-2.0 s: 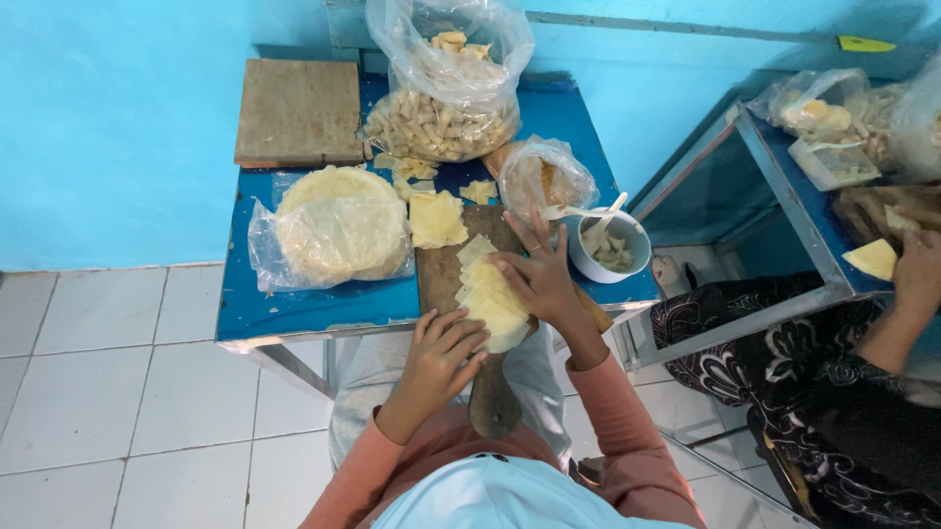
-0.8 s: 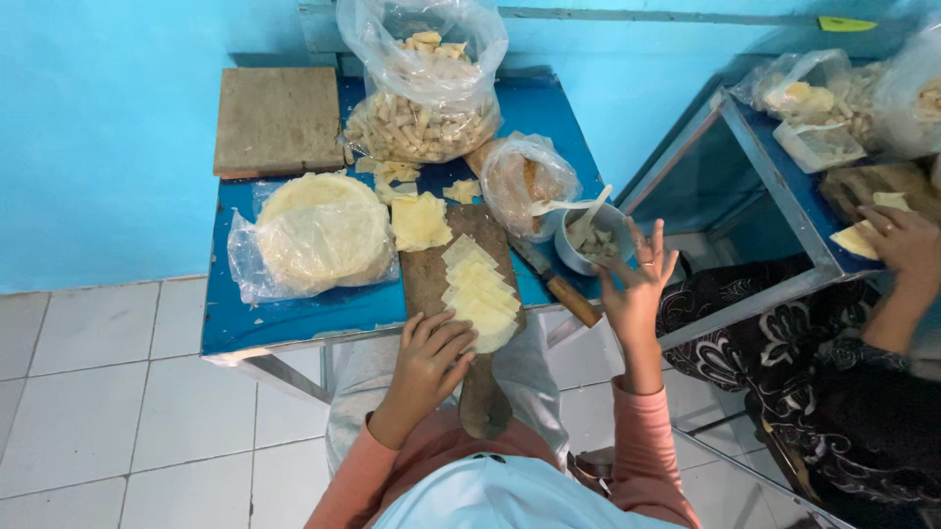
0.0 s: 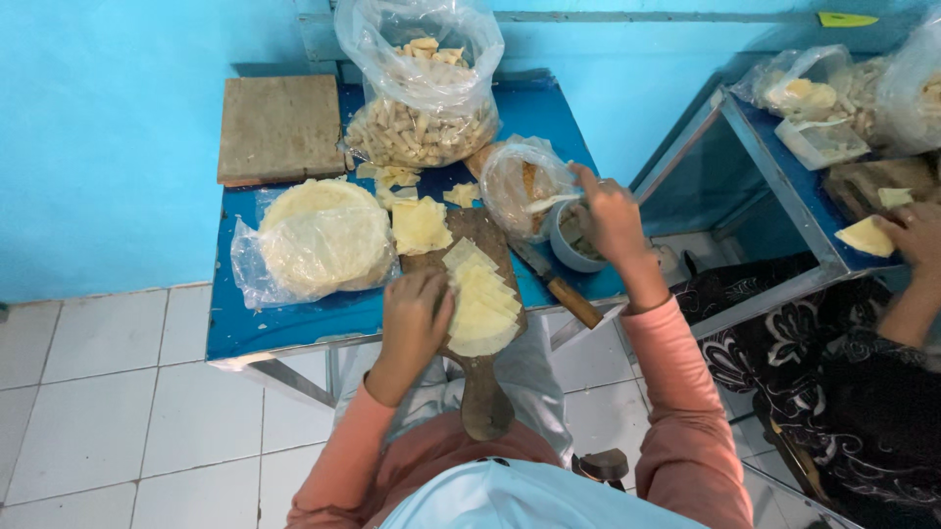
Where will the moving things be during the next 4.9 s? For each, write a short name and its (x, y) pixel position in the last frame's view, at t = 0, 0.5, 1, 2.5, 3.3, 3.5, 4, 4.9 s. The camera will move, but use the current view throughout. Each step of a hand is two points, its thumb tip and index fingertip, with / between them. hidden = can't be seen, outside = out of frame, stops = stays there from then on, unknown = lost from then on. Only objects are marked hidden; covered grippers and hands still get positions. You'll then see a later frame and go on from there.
white plastic spoon: (554, 200) (548, 206) hidden (572, 222) (497, 329) (551, 260) (555, 211) (500, 326)
left hand: (453, 296)/(446, 281) (455, 281)/(446, 269) (450, 275)/(441, 266) (466, 347)/(453, 335) (453, 333)/(447, 318) stops
right hand: (576, 209)/(573, 166) (559, 201)/(557, 162) (559, 178)/(560, 153) (610, 219)/(626, 195) (537, 337)/(538, 332) (583, 273)/(591, 264) (573, 201)/(582, 181) (540, 336)/(534, 323)

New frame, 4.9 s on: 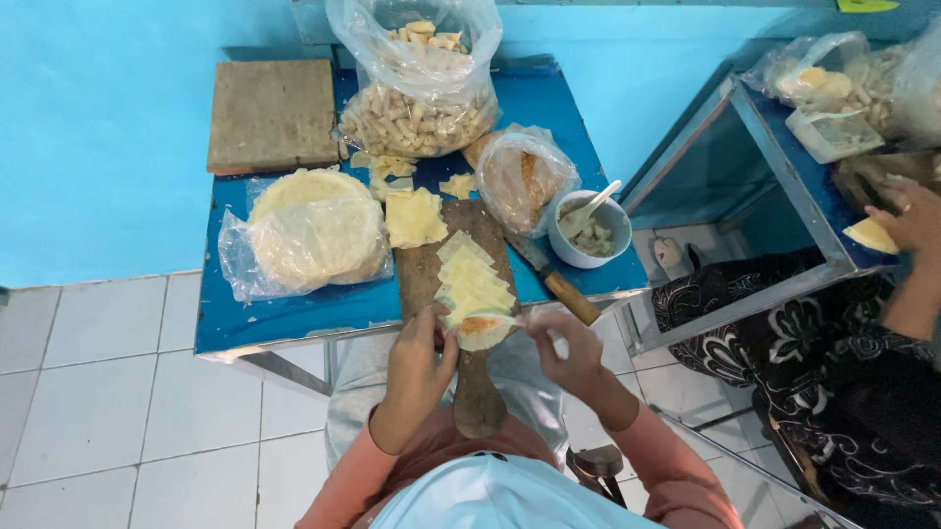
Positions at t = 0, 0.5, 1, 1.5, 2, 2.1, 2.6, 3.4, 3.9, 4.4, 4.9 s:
white plastic spoon: (497, 320) (526, 280) (550, 202) (569, 201) (500, 316) (496, 326) (496, 323) (499, 325) (551, 193) stops
left hand: (452, 332)/(446, 312) (458, 333)/(452, 315) (458, 334)/(454, 314) (458, 335)/(454, 315) (455, 335)/(448, 310) (454, 334)/(447, 310) (453, 335)/(447, 312) (454, 336)/(447, 312) (455, 333)/(451, 314) (468, 338)/(464, 326) (475, 339)/(472, 320)
right hand: (538, 330)/(531, 317) (562, 301)/(568, 292) (565, 194)/(567, 174) (599, 194)/(612, 174) (539, 320)/(541, 312) (536, 342)/(531, 338) (537, 348)/(532, 343) (545, 325)/(552, 321) (548, 246)/(553, 214) (504, 332)/(513, 298) (490, 335)/(499, 312)

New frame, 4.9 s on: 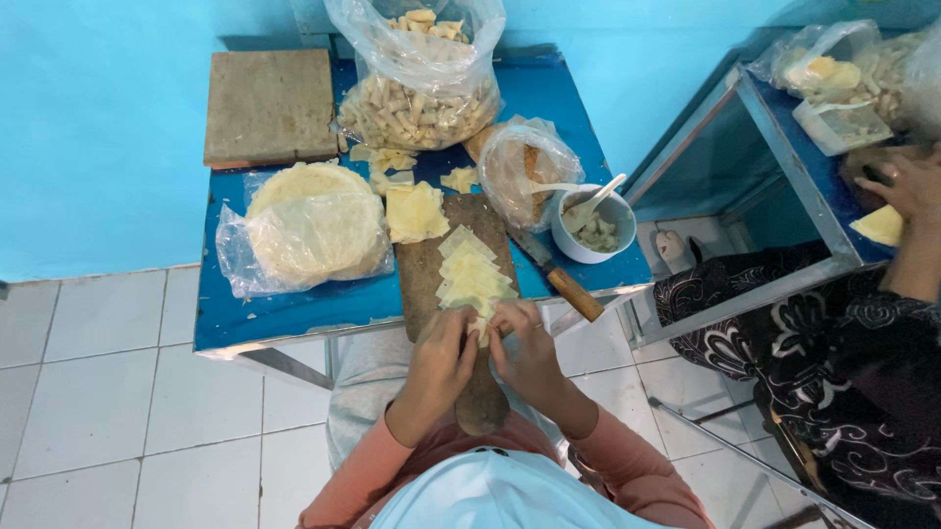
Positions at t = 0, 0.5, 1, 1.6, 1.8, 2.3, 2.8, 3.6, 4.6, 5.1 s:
thin yellow pastry wrapper: (481, 326) (485, 326) (480, 327) (479, 316) (481, 313) (481, 321) (476, 320) (492, 281) hidden hidden
left hand: (476, 334)/(474, 315) (476, 334)/(473, 303) (484, 356)/(475, 305) (472, 327)/(472, 297) (474, 331)/(475, 300) (467, 323)/(470, 318) (467, 315)/(464, 311) (467, 298)/(455, 269) (446, 298)/(427, 272) (463, 319)/(444, 309)
right hand: (491, 329)/(500, 307) (493, 353)/(495, 312) (494, 339)/(487, 298) (491, 326)/(495, 295) (494, 328)/(494, 302) (486, 320)/(477, 277) (482, 319)/(477, 282) (489, 285)/(501, 247) (532, 121)/(541, 65) (554, 179)/(559, 153)

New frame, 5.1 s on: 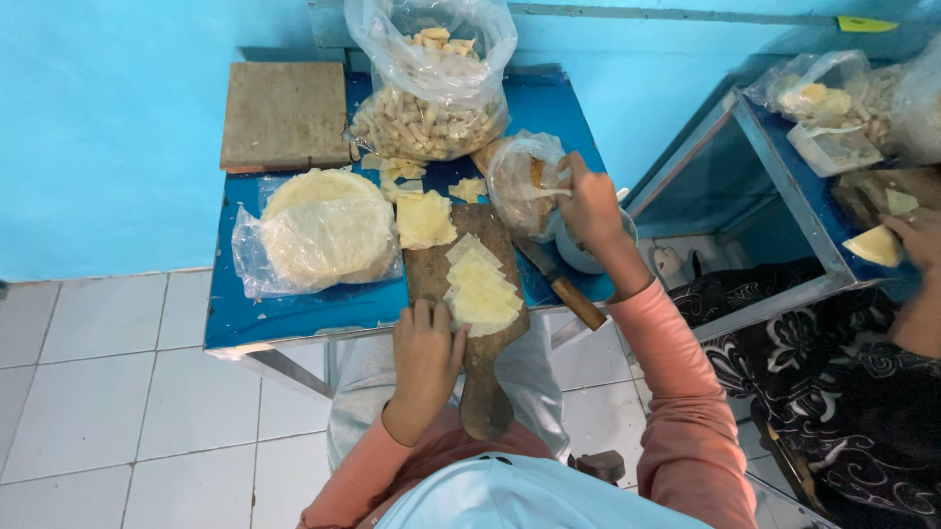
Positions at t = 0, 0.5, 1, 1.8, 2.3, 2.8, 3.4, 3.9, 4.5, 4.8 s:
white plastic spoon: (550, 193) (550, 198) (576, 204) (492, 320) (563, 207) (538, 211) stops
left hand: (465, 327)/(447, 316) (464, 322)/(456, 308) (461, 321)/(450, 301) (459, 312)/(448, 298) (469, 319)/(463, 309) (472, 323)/(471, 315) (472, 328)/(472, 307) (473, 343)/(473, 319) (469, 319)/(472, 309) (469, 323)/(472, 310)
right hand: (557, 193)/(562, 168) (563, 183)/(568, 164) (614, 200)/(628, 177) (526, 350)/(525, 351) (577, 226)/(587, 202) (508, 321)/(516, 278) (482, 331)/(494, 296) (489, 331)/(485, 291) (486, 315)/(487, 277) (486, 322)/(483, 282)

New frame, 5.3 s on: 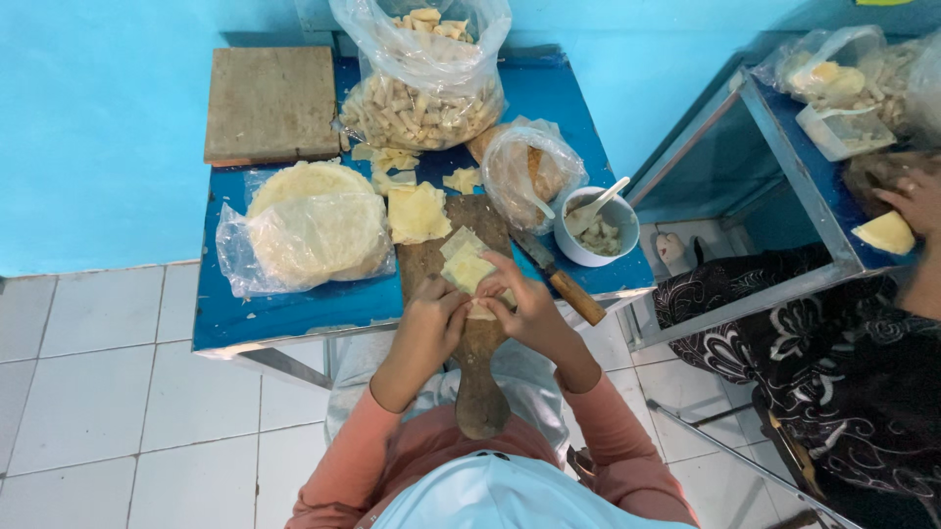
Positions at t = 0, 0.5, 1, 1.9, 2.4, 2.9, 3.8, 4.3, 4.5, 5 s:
white plastic spoon: (537, 201) (537, 201) (537, 201) hidden hidden hidden (547, 186) (569, 186) (548, 235) (501, 294)
thin yellow pastry wrapper: (481, 310) (471, 291) (470, 274) (498, 237) (427, 102) (427, 102) hidden hidden hidden hidden
left hand: (469, 307)/(470, 297) (464, 295)/(464, 288) (464, 279)/(459, 262) (447, 290)/(426, 253) (454, 302)/(441, 275) (464, 299)/(451, 280) (465, 156)/(472, 152) unknown
right hand: (483, 303)/(480, 255) (479, 300)/(476, 261) (479, 283)/(479, 251) (508, 235)/(487, 180) (551, 165)/(553, 134) (552, 182)/(551, 155) (562, 161)/(580, 136) (606, 170)/(629, 150) (589, 225)/(608, 201) (527, 325)/(532, 322)

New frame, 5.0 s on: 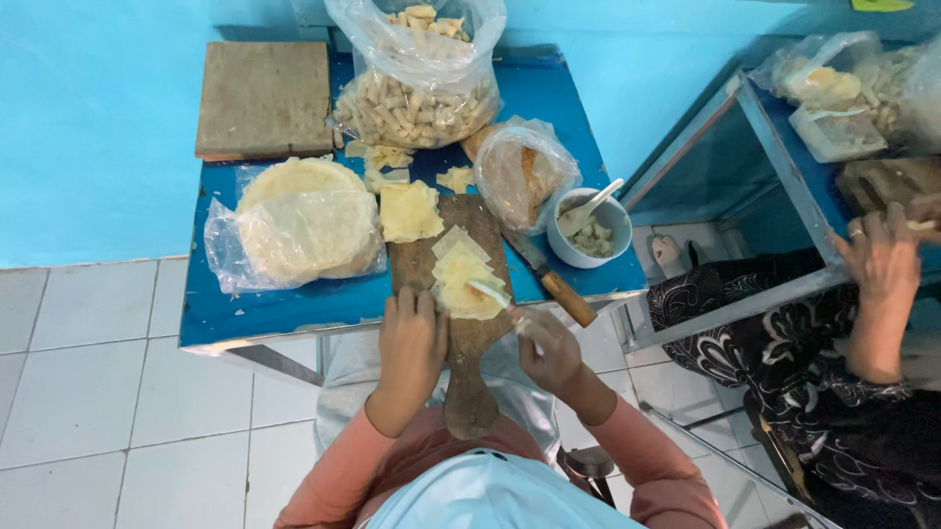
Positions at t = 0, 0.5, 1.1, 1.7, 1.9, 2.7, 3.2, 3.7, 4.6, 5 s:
white plastic spoon: (494, 294) (499, 282) (552, 210) (563, 224) (520, 272) (502, 284) (498, 284) (493, 281) (541, 223) (541, 223)
left hand: (443, 316)/(432, 306) (450, 300)/(440, 291) (450, 299)/(441, 289) (447, 300)/(442, 287) (448, 300)/(443, 287) (450, 296)/(449, 281) (449, 295)/(447, 282) (444, 302)/(441, 286) (464, 305)/(465, 290) (468, 309)/(471, 301)
right hand: (519, 325)/(524, 322) (536, 312)/(537, 314) (571, 201)/(584, 188) (599, 222)/(625, 206) (556, 266)/(578, 248) (538, 281)/(558, 268) (532, 279)/(552, 265) (525, 275)/(545, 260) (503, 310)/(518, 265) (506, 297)/(521, 260)

